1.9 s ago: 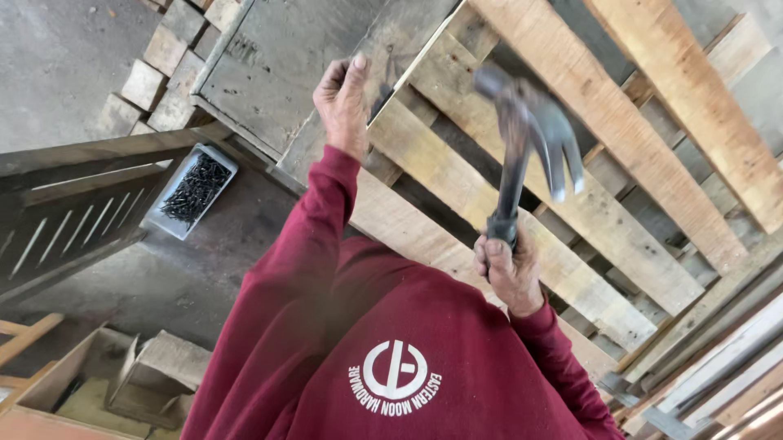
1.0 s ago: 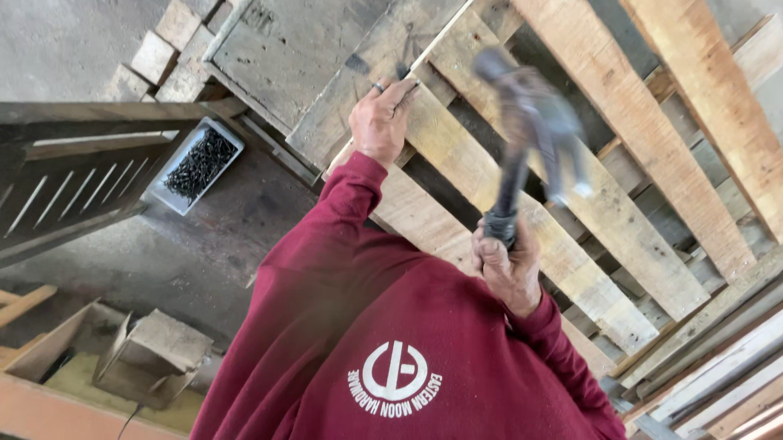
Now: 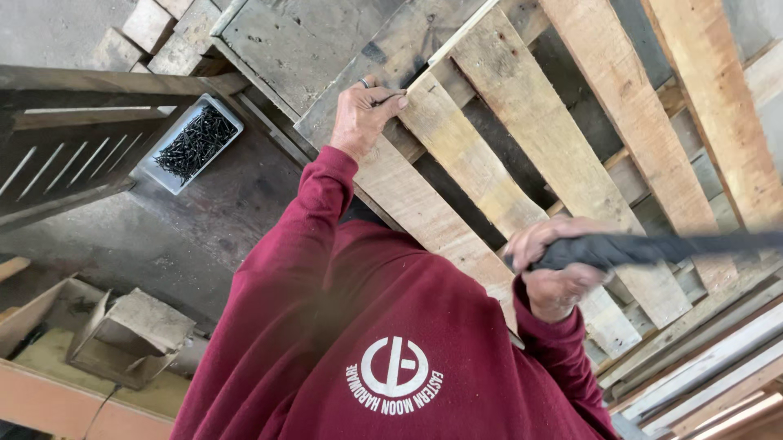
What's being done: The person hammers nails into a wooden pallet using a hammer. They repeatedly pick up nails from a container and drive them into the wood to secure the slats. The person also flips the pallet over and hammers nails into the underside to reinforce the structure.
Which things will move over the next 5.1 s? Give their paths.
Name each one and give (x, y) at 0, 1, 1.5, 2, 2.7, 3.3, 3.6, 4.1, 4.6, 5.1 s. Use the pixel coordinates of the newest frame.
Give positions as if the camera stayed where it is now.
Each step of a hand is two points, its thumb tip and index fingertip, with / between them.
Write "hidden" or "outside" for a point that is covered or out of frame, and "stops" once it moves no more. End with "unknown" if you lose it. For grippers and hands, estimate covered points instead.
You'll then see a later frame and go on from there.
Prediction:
claw hammer with black grip: (685, 247) (718, 255) (500, 180) (498, 187) (480, 172) (539, 170) (552, 221) (476, 172) (456, 228) (446, 228)
handful of dark nails: (374, 100) (372, 105) (390, 101) (383, 102) (372, 104) (372, 101) (356, 94) (402, 116) (387, 195) (372, 200)
single dark nail: (399, 94) (405, 91) (408, 89) (421, 113) hidden hidden hidden hidden hidden hidden
left hand: (404, 108)/(400, 94) (349, 66)/(362, 58) (412, 106)/(406, 105) (422, 118)/(422, 110) (379, 95)/(385, 95) (377, 95)/(385, 102) (350, 71)/(357, 81) (391, 102)/(406, 84) (382, 172)/(388, 164) (369, 179)/(377, 170)
right hand: (559, 252)/(539, 227) (582, 257)/(564, 223) (475, 242)/(481, 233) (478, 243)/(468, 229) (483, 221)/(481, 221) (524, 240)/(510, 239) (501, 258)/(499, 244) (474, 230)/(465, 235) (460, 271)/(458, 271) (446, 269)/(447, 272)

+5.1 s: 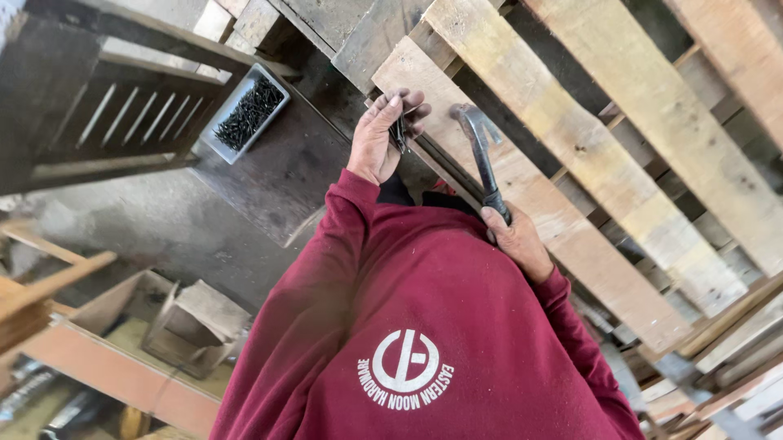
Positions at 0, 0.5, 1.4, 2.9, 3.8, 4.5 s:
claw hammer with black grip: (483, 165) (465, 161) (473, 146) (474, 138) (459, 144) (464, 145)
handful of dark nails: (399, 128) (391, 112) (396, 74) hidden (360, 81) hidden
single dark nail: (394, 81) (386, 79) (422, 63) hidden hidden hidden
left hand: (394, 102)/(402, 95) (402, 85)/(393, 86) (421, 75)/(421, 63) (389, 9)/(386, 13) (363, 53)/(370, 47) (401, 71)/(399, 62)
right hand: (485, 208)/(487, 219) (444, 194)/(441, 208) (456, 194)/(459, 202) (473, 175)/(468, 186) (453, 178)/(454, 187) (453, 192)/(453, 199)

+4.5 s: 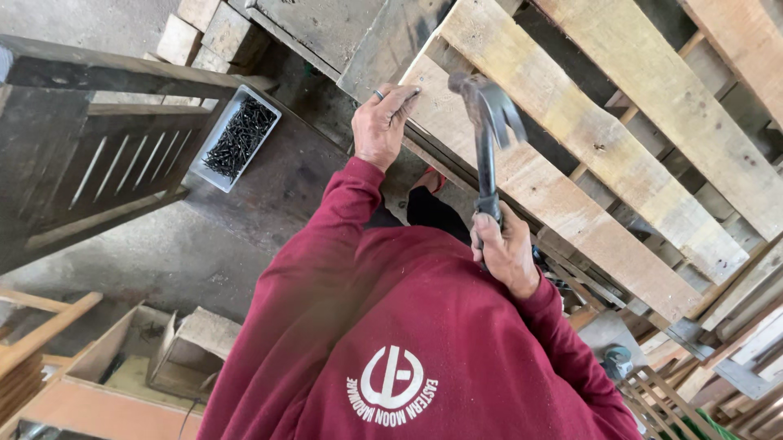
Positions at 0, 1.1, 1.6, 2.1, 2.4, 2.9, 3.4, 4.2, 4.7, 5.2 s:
claw hammer with black grip: (486, 165) (685, 291) (745, 261) (572, 170) (482, 193) (534, 276) (571, 299) (596, 296) (667, 240) (708, 188)
handful of dark nails: hidden hidden hidden (370, 94) (410, 108) (535, 217) (580, 221) (592, 221) (673, 150) hidden
single dark nail: hidden hidden hidden hidden hidden hidden hidden hidden (717, 155) outside
left hand: (416, 94)/(415, 85) (430, 139)/(388, 90) (381, 112)/(378, 105) (362, 68)/(377, 52) (412, 71)/(419, 74) (562, 205)/(561, 206) (601, 223)/(594, 220) (607, 226)/(599, 227) (695, 158)/(684, 150) (762, 36)/(760, 31)
right hand: (480, 213)/(477, 218) (615, 284)/(579, 217) (583, 216)/(576, 194) (518, 220)/(504, 214) (468, 246)/(463, 253) (508, 300)/(493, 304) (541, 328)/(532, 326) (569, 333)/(559, 334) (636, 270)/(626, 267) (697, 213)/(676, 218)

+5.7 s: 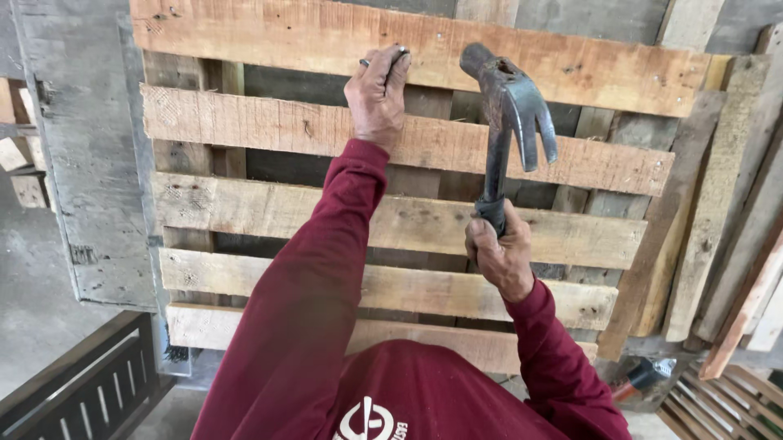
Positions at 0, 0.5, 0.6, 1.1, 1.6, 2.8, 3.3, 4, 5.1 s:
claw hammer with black grip: (497, 159) (504, 152) (467, 133) (482, 145) (465, 141) (527, 170) (699, 310) (700, 302) (467, 204)
handful of dark nails: hidden hidden hidden hidden hidden hidden (392, 111) hidden (371, 158)
single dark nail: (400, 53) (409, 58) (413, 57) (421, 57) (421, 57) hidden hidden hidden hidden
single dark nail: hidden hidden hidden hidden hidden (418, 124) (425, 145) stops
left hand: (407, 54)/(404, 45) (416, 62)/(415, 50) (417, 63)/(417, 52) (360, 44)/(366, 48) (348, 62)/(333, 36) (434, 115)/(433, 105) (407, 95)/(410, 77) (364, 88)/(365, 76) (360, 122)/(370, 117)
right hand: (474, 218)/(475, 214) (467, 203)/(466, 198) (468, 193)/(469, 189) (468, 187)/(473, 183) (464, 165)/(462, 158) (499, 248)/(499, 236) (631, 339)/(607, 290) (582, 265)/(562, 246) (460, 252)/(463, 254)

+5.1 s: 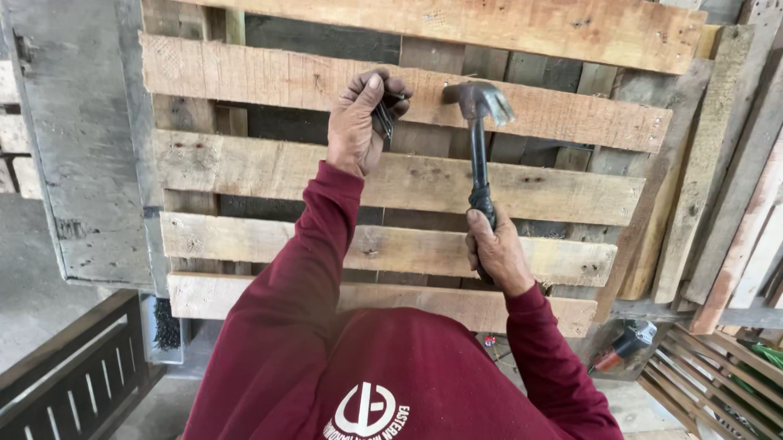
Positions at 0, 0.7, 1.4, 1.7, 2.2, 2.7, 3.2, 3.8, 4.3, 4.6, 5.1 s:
claw hammer with black grip: (478, 165) (483, 158) (538, 177) (495, 144) (493, 138) (508, 150) (471, 171) (533, 193) (522, 235) (480, 220) (480, 230)
handful of dark nails: (384, 116) hidden hidden hidden (374, 131) (377, 139) (383, 151) (381, 131) hidden hidden hidden
single dark nail: (398, 97) (411, 86) (424, 77) (423, 82) (422, 93) (421, 104) (419, 116) stops
single dark nail: hidden hidden hidden hidden hidden hidden hidden (404, 127) (441, 157) (438, 167) (443, 171)
left hand: (375, 76)/(384, 72) (384, 141)/(378, 142) (427, 83)/(424, 72) (424, 75)/(424, 64) (360, 105)/(367, 91) (361, 106)/(366, 107) (380, 105)/(378, 111) (410, 122)/(414, 116) (445, 153)/(444, 144) (444, 161)/(445, 149) (415, 120)/(420, 106)
right hand: (472, 213)/(473, 216) (468, 204)/(465, 202) (507, 238)/(494, 220) (491, 205)/(484, 210) (484, 200)/(482, 212) (504, 201)/(486, 214) (484, 209)/(476, 215) (509, 248)/(499, 239) (495, 287)/(492, 277) (483, 270)/(482, 267) (492, 277)/(484, 275)

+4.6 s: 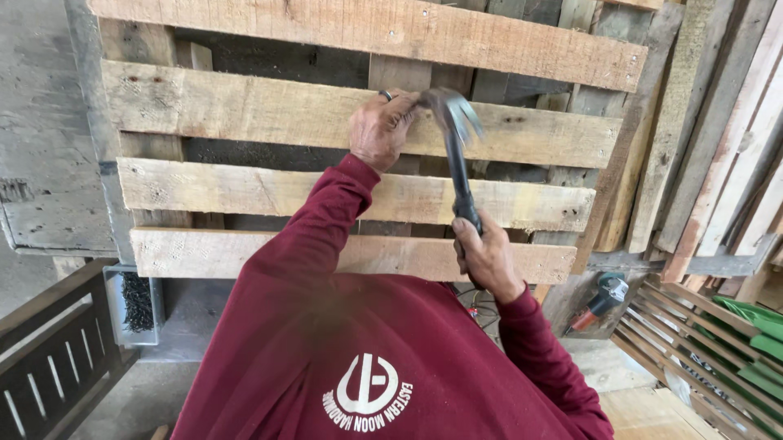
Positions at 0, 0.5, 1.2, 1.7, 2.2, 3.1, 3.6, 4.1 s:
claw hammer with black grip: (459, 171) (459, 177) (657, 258) (657, 243) (466, 177) (532, 188) (570, 235) (632, 254)
handful of dark nails: hidden hidden (380, 115) (368, 133) (356, 123) (345, 102) (344, 78) hidden
left hand: (420, 107)/(421, 94) (388, 64)/(393, 49) (373, 82)/(373, 83) (376, 101)/(370, 110) (385, 114)/(382, 109) (373, 92)/(378, 92) (358, 68)/(353, 61) (348, 77)/(348, 64)
right hand: (464, 223)/(463, 222) (475, 226)/(466, 225) (614, 299)/(574, 263) (602, 270)/(573, 233) (461, 232)/(458, 225) (515, 247)/(493, 230) (538, 256)/(514, 236) (562, 267)/(539, 261)

